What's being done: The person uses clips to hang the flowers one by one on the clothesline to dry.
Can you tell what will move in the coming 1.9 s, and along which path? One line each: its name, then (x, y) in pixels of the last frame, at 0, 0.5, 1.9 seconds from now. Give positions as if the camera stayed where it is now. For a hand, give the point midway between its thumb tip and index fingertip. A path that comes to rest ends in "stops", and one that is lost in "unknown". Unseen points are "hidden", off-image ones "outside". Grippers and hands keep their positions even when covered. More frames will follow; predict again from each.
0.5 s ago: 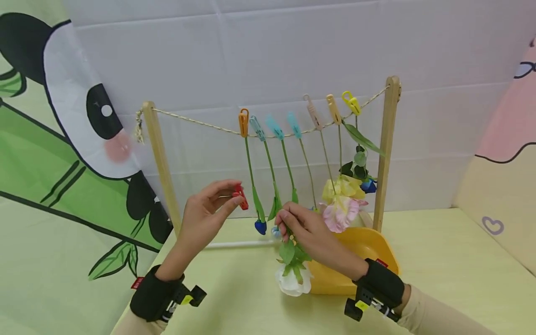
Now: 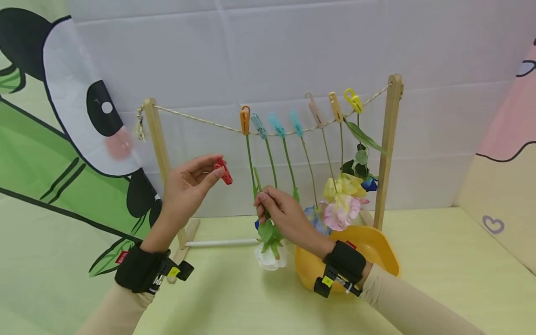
red clothes clip: (224, 171) (216, 144) (224, 120)
white flower with green stem: (270, 240) (249, 217) (244, 195)
left hand: (216, 167) (206, 138) (215, 111)
right hand: (251, 202) (231, 181) (225, 160)

